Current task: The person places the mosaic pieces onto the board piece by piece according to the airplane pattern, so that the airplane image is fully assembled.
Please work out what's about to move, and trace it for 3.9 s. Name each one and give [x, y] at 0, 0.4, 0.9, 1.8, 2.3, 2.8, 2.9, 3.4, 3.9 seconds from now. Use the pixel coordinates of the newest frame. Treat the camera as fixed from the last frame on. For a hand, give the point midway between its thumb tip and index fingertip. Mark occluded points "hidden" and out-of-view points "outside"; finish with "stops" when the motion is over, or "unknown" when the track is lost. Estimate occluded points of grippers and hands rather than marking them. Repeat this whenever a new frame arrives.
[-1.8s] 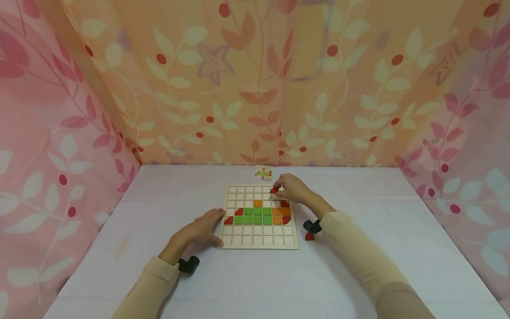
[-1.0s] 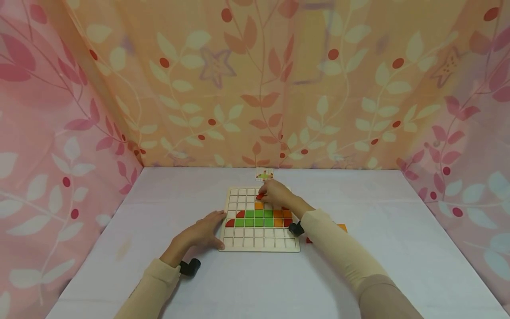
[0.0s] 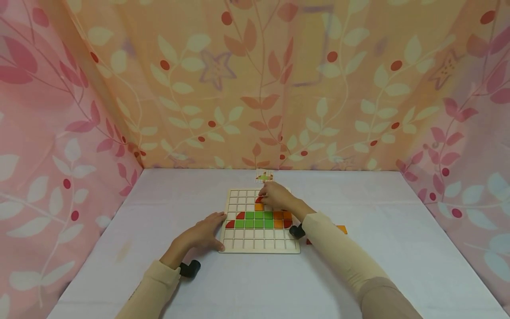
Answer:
orange square mosaic piece: [342, 229] hidden hidden hidden [342, 229] [342, 230] [342, 230] [340, 229] [328, 227]
right hand: [259, 200] [270, 202] [290, 206] [325, 223] [336, 232] [340, 234] [340, 234] [337, 233] [326, 230]

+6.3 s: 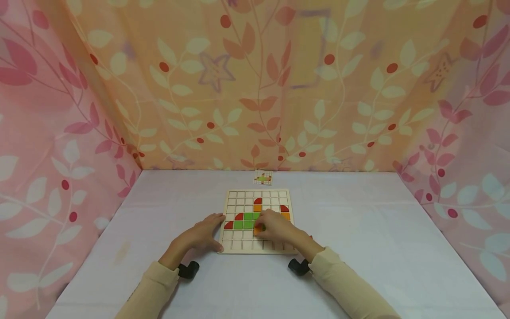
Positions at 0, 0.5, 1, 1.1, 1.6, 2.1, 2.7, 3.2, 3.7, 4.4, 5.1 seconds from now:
red quarter-circle mosaic piece: [311, 237] [311, 237] hidden hidden hidden hidden [309, 241] [309, 239] [308, 236] [307, 235] [300, 233]
right hand: [253, 234] [253, 237] [255, 237] [258, 235] [282, 234] [301, 238] [309, 243] [306, 243] [307, 240] [308, 239] [300, 237]

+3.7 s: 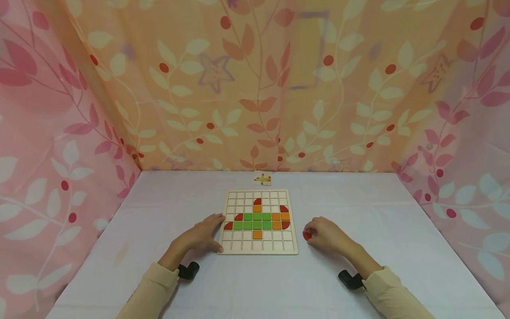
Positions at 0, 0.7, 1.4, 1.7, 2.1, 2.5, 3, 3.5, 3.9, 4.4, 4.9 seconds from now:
red quarter-circle mosaic piece: [308, 236] [307, 235] [300, 234] [292, 233] [279, 233] [271, 236] [260, 241] [255, 245] [255, 247] [257, 245] [257, 244]
right hand: [307, 241] [308, 239] [300, 238] [292, 237] [278, 238] [270, 240] [259, 244] [255, 251] [256, 251] [257, 249] [258, 248]

